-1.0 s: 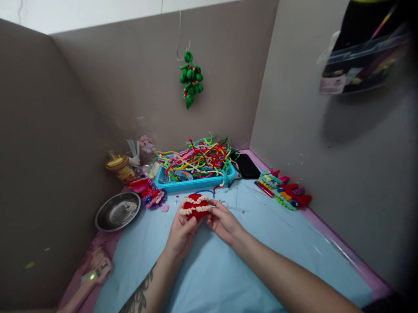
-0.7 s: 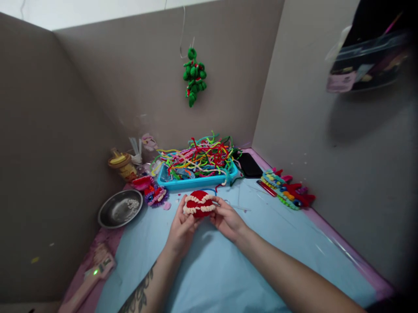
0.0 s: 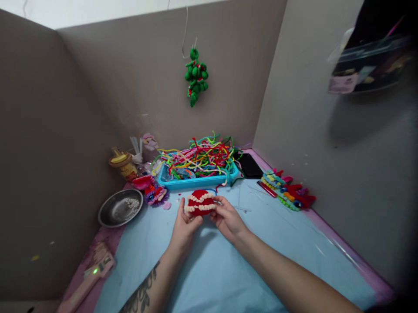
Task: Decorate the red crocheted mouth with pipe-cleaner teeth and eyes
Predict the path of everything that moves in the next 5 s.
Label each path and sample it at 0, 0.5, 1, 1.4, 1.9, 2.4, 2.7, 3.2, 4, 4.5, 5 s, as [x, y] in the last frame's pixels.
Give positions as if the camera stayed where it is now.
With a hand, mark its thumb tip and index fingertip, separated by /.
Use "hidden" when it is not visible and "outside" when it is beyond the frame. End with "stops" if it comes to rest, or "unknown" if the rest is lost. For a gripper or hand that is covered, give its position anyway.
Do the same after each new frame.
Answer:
red crocheted mouth with cream pipe-cleaner teeth: [201, 203] [202, 203] [194, 186] [196, 191] [196, 192] [182, 190] [183, 190] [196, 193] [196, 192] [197, 193] [200, 193]
left hand: [201, 216]/[187, 196] [208, 218]/[207, 205] [203, 200]/[201, 190] [204, 204]/[202, 193] [203, 204]/[197, 194] [194, 201]/[190, 197] [196, 199]/[192, 193] [203, 206]/[201, 197] [202, 205]/[200, 194] [204, 207]/[202, 198] [208, 211]/[205, 205]
right hand: [212, 206]/[215, 200] [215, 205]/[218, 200] [208, 191]/[213, 186] [211, 195]/[215, 193] [214, 196]/[216, 195] [198, 217]/[202, 206] [204, 208]/[203, 205] [213, 198]/[213, 196] [211, 195]/[211, 200] [215, 199]/[213, 203] [217, 201]/[213, 204]

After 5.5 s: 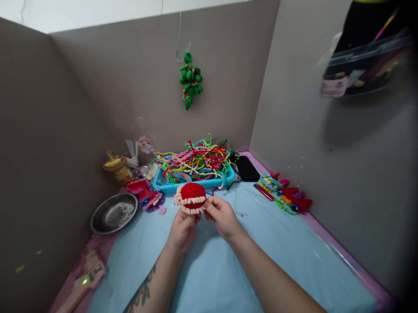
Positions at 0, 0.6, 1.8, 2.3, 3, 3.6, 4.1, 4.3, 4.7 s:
left hand: [197, 213]/[197, 207] [197, 212]/[197, 205] [198, 211]/[194, 198] [195, 207]/[191, 198] [193, 207]/[189, 196] stops
right hand: [205, 201]/[206, 210] [205, 202]/[207, 209] [202, 204]/[204, 209] [202, 206]/[200, 209] [203, 207]/[198, 208] [201, 210]/[198, 214] [204, 206]/[201, 210] stops

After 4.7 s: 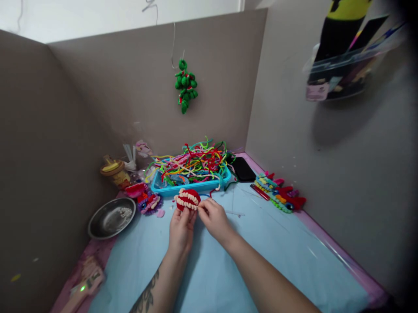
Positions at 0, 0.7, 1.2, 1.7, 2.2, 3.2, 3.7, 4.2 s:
left hand: [189, 207]/[186, 198] [191, 209]/[187, 199] [187, 207]/[188, 201] [189, 208]/[190, 201] [190, 208]/[190, 199] [194, 211]/[195, 205] stops

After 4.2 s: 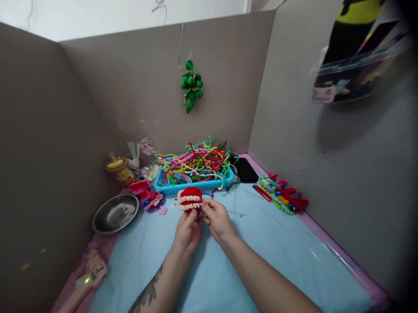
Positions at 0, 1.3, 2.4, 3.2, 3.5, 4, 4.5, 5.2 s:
red crocheted mouth with cream pipe-cleaner teeth: [190, 199] [194, 209] [189, 208] [193, 212] [192, 212] [190, 212] [197, 212] [193, 213]
left hand: [196, 208]/[196, 203] [190, 206]/[191, 195] [189, 206]/[186, 196] [192, 208]/[191, 199] [190, 206]/[190, 198] [187, 202]/[187, 196] [187, 205]/[194, 199] [190, 208]/[193, 202]
right hand: [202, 203]/[199, 205] [200, 209]/[202, 213] [199, 210]/[198, 215] [196, 216]/[202, 220] [197, 212]/[201, 216] [192, 218]/[196, 221] [205, 204]/[203, 204] [201, 207]/[202, 204]

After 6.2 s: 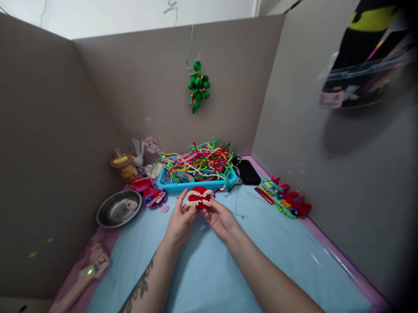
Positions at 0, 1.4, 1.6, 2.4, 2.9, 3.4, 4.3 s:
left hand: [196, 205]/[187, 190] [198, 207]/[198, 202] [198, 208]/[199, 202] [198, 211]/[200, 207] [200, 213]/[202, 209] [196, 210]/[197, 201] [192, 207]/[193, 202]
right hand: [208, 199]/[207, 199] [208, 206]/[209, 199] [207, 207]/[209, 200] [204, 209]/[205, 195] [203, 212]/[205, 199] [206, 207]/[206, 195] [209, 204]/[210, 198]

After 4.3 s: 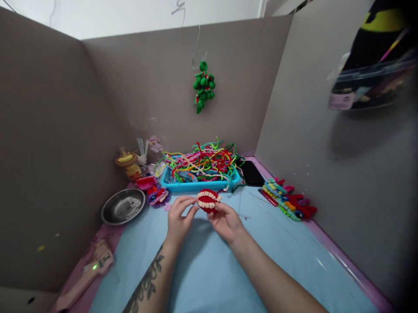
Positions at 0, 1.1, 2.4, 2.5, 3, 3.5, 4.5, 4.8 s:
red crocheted mouth with cream pipe-cleaner teeth: [208, 201] [209, 202] [203, 197] [203, 197] [199, 197] [200, 200] [201, 203] [199, 199]
left hand: [197, 206]/[197, 201] [198, 210]/[198, 206] [203, 207]/[188, 191] [202, 206]/[187, 191] [196, 202]/[193, 194] [197, 203]/[193, 193] [199, 204]/[198, 193] [192, 201]/[193, 193]

